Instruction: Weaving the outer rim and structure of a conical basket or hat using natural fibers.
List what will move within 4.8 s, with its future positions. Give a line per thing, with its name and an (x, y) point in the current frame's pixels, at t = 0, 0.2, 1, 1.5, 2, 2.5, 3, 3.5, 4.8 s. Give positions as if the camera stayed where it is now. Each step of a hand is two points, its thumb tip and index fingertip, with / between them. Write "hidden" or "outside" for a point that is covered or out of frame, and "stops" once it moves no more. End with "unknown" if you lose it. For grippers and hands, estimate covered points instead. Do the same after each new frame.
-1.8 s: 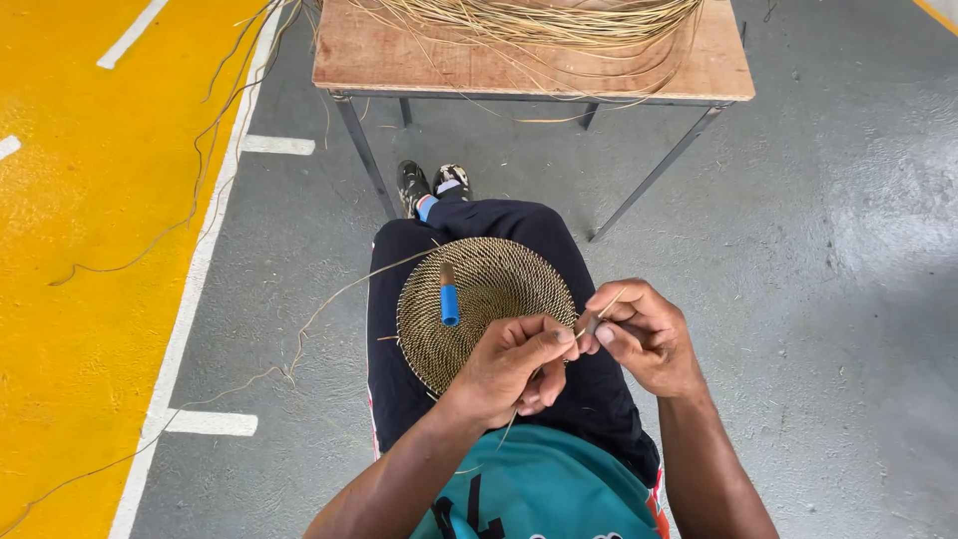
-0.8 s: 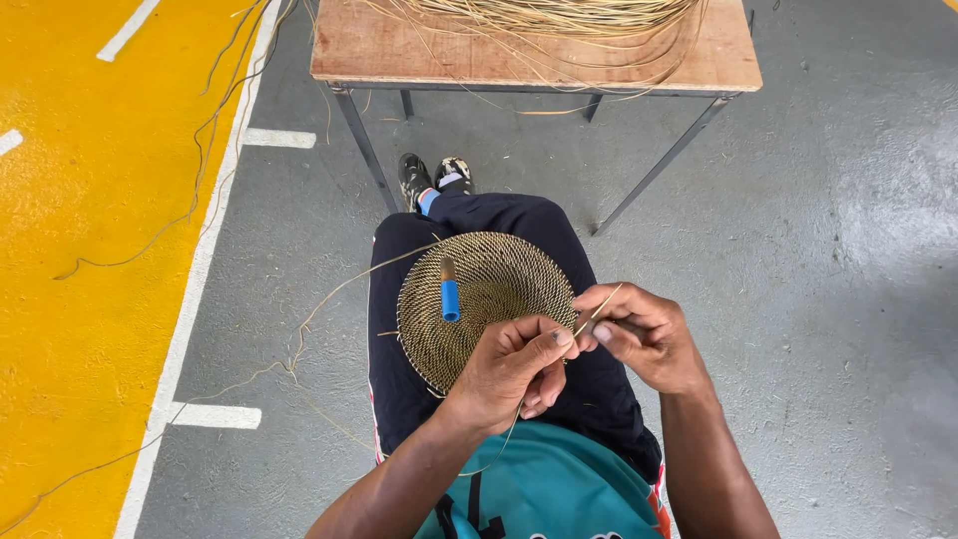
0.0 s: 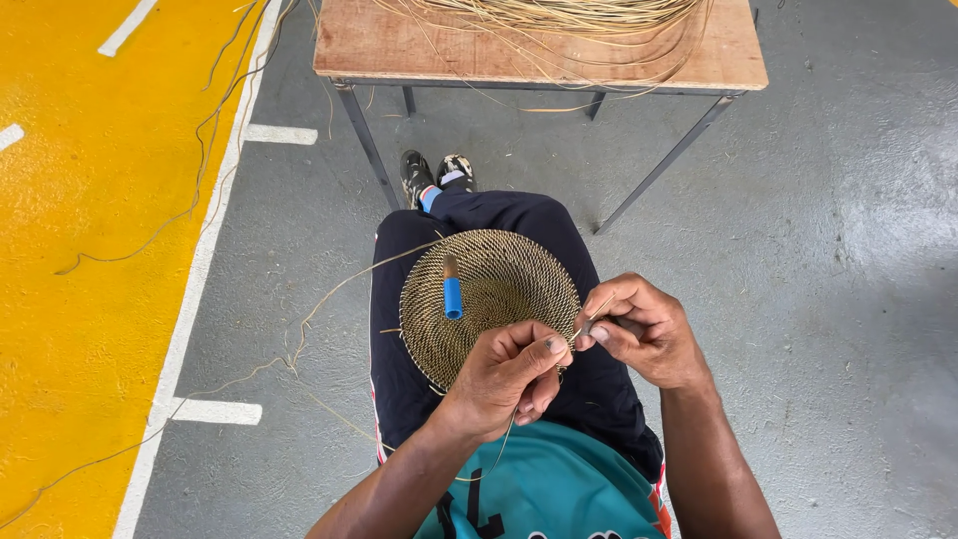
small wooden-handled knife: (618, 325) (618, 323) (622, 326) (602, 328) (617, 320) (626, 320) (666, 301) (605, 364) outside
thin pale weaving strand: (578, 332) (576, 333) (576, 322) (577, 318) (574, 332) (575, 337) (555, 335) (551, 321) (460, 308)
left hand: (551, 339)/(561, 362) (549, 339)/(557, 365) (544, 335)/(554, 358) (545, 335)/(556, 364) (550, 344)/(558, 370) (545, 346)/(551, 375) (520, 348)/(531, 373) (533, 335)/(528, 345) (438, 324)/(438, 328)
right hand: (595, 329)/(593, 311) (597, 324)/(595, 307) (606, 318)/(592, 292) (578, 331)/(572, 314) (598, 319)/(596, 304) (605, 323)/(603, 312) (633, 312)/(631, 303) (585, 323)/(566, 310) outside

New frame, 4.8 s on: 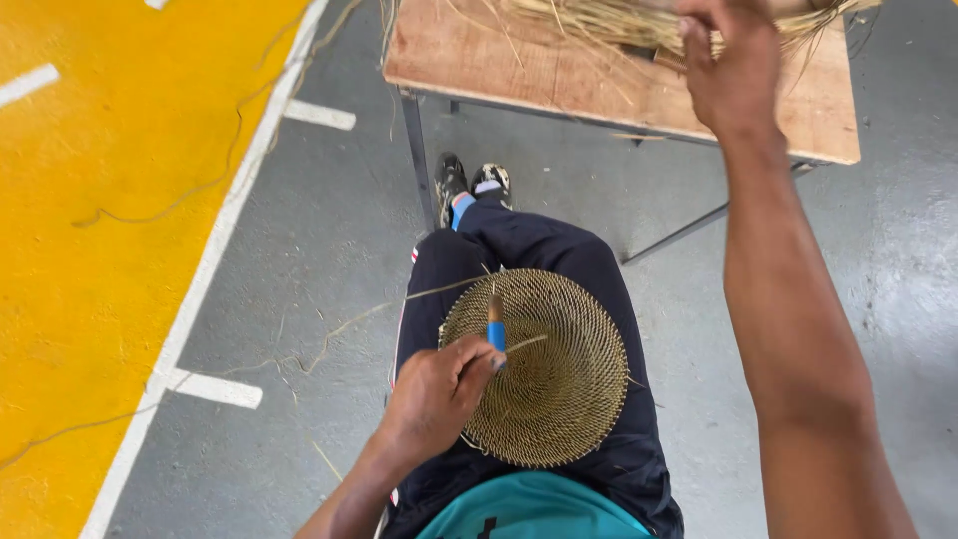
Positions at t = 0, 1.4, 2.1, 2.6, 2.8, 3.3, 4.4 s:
woven conical basket: (534, 367) (562, 368) (555, 401) (558, 402) (555, 403) (542, 398) (553, 400)
thin pale weaving strand: (521, 344) (470, 368) (558, 532) (574, 450) (576, 378) (599, 254) (637, 349)
left hand: (497, 359)/(494, 360) (516, 275)/(509, 273) (560, 322)/(546, 309) (562, 331)/(552, 318) (564, 323)/(556, 315) (565, 310)/(570, 298) (565, 323)/(569, 297)
right hand: (686, 24)/(680, 20) (548, 338)/(542, 338) (615, 286)/(613, 285) (601, 298)/(593, 300) (596, 300)/(585, 305) (577, 328)/(577, 321) (603, 293)/(604, 285)

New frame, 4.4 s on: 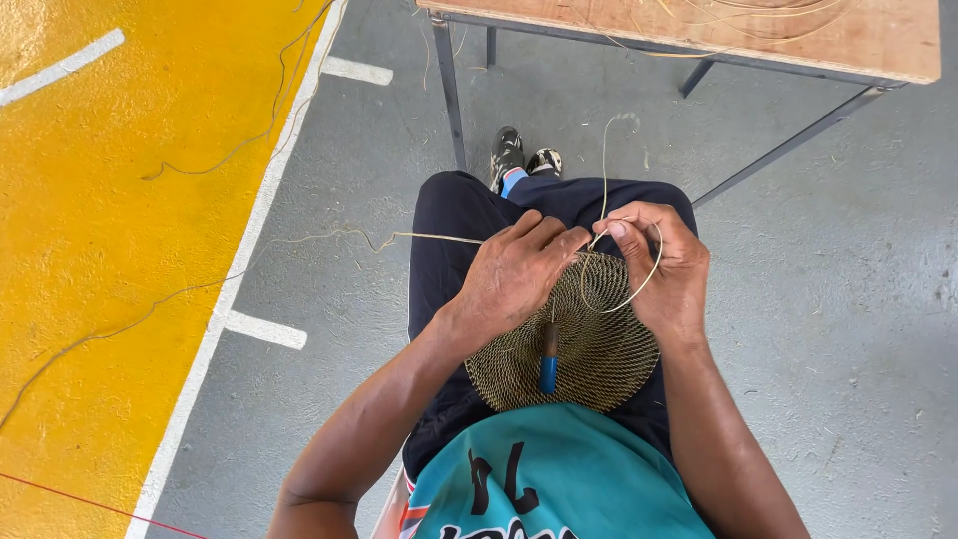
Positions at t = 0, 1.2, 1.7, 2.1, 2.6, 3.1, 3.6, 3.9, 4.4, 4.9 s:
thin pale weaving strand: (647, 280) (614, 217) (634, 241) (609, 144) (607, 125) (722, 234) (666, 401) (646, 127) (667, 267) (595, 74)
left hand: (574, 257)/(579, 231) (567, 247)/(562, 236) (563, 239)/(554, 234) (563, 233)/(553, 225) (564, 233)/(553, 230) (566, 233)/(557, 226) stops
right hand: (612, 224)/(614, 216) (584, 269)/(587, 250) (556, 287)/(558, 268) (598, 329)/(622, 267) (576, 276)/(577, 258) (643, 360)/(639, 361) (759, 453)/(760, 444) (882, 468)/(827, 415) (582, 252)/(581, 247) (598, 188)/(609, 187)

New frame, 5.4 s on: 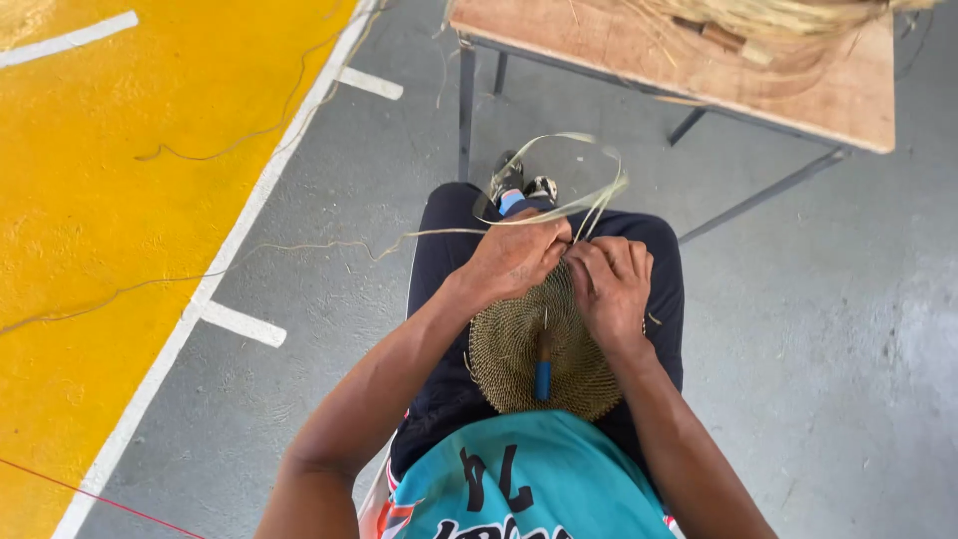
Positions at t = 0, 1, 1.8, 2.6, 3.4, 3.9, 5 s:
thin pale weaving strand: (606, 187) (642, 160) (730, 268) (717, 277) (668, 266) (551, 385) (694, 349)
left hand: (564, 245)/(561, 242) (574, 248)/(569, 243) (570, 254)/(576, 237) (573, 258)/(574, 249) (574, 260)/(585, 249) stops
right hand: (570, 257)/(574, 249) (595, 220)/(592, 210) (597, 238)/(589, 241) (592, 250)/(584, 248) (582, 339)/(586, 336) (556, 376)/(564, 341) (626, 237)/(629, 241)

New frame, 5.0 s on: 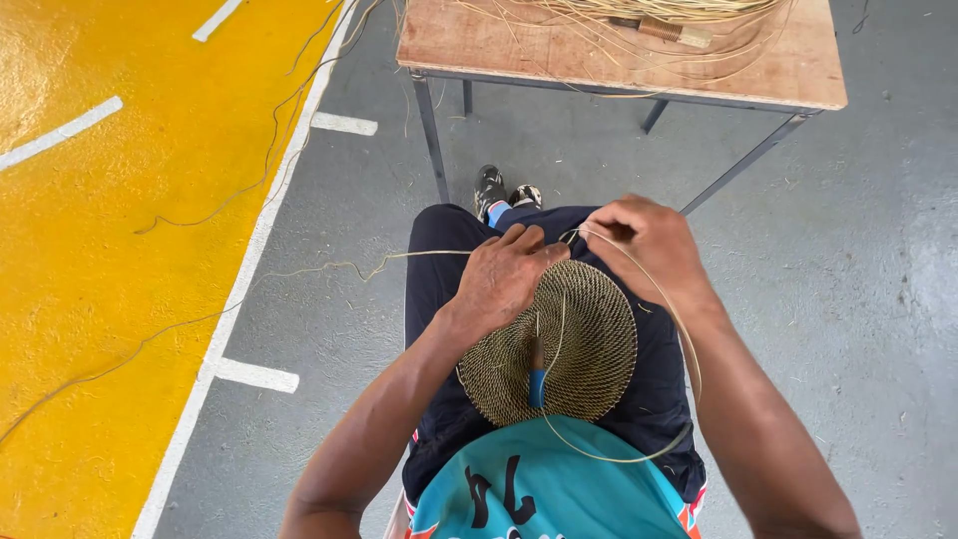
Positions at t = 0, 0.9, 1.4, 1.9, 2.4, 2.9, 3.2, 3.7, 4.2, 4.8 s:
thin pale weaving strand: (681, 329) (637, 521) (573, 465) (759, 452) (763, 438) (772, 411) (774, 411) (788, 388) (798, 379) (850, 392)
left hand: (541, 264)/(563, 253) (559, 257)/(572, 235) (550, 254)/(553, 248) (548, 252)/(541, 243) (545, 255)/(547, 243) (547, 256)/(545, 247) (545, 254)/(544, 247) (553, 257)/(546, 247) (558, 258)/(551, 253) (562, 281)/(556, 268)
right hand: (595, 230)/(600, 233) (534, 415)/(523, 403) (554, 442)/(546, 427) (559, 244)/(555, 225) (588, 215)/(585, 215) (581, 225)/(579, 226) (573, 234)/(569, 244) (580, 253)/(590, 250) (659, 197)/(658, 212) (584, 268)/(598, 265)

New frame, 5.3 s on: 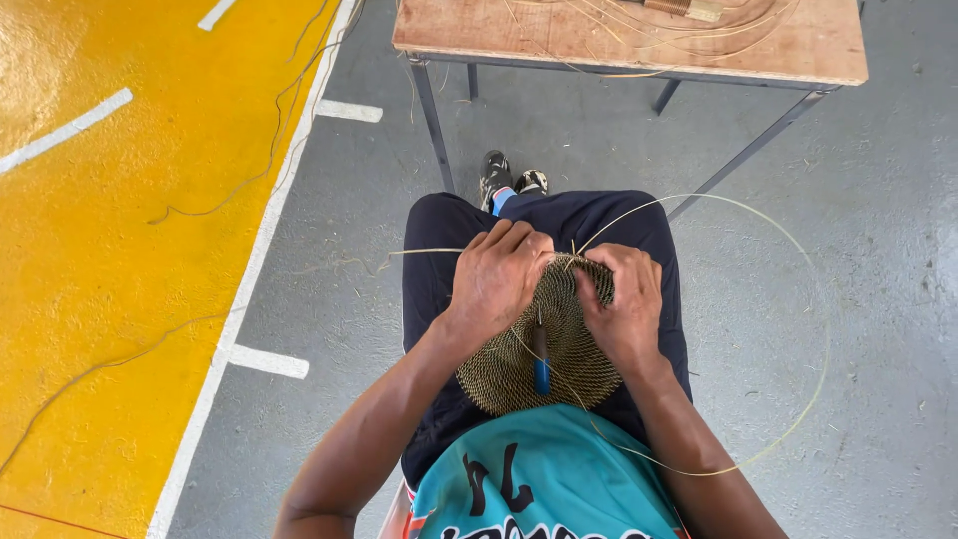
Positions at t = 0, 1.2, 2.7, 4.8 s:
thin pale weaving strand: (823, 374) (600, 160) (646, 171) hidden
left hand: (553, 256)/(541, 252) (551, 253)/(560, 246) (543, 247)/(539, 248) (541, 248)/(536, 250)
right hand: (579, 271)/(593, 254) (912, 364)/(806, 330) (587, 252)/(587, 233) unknown

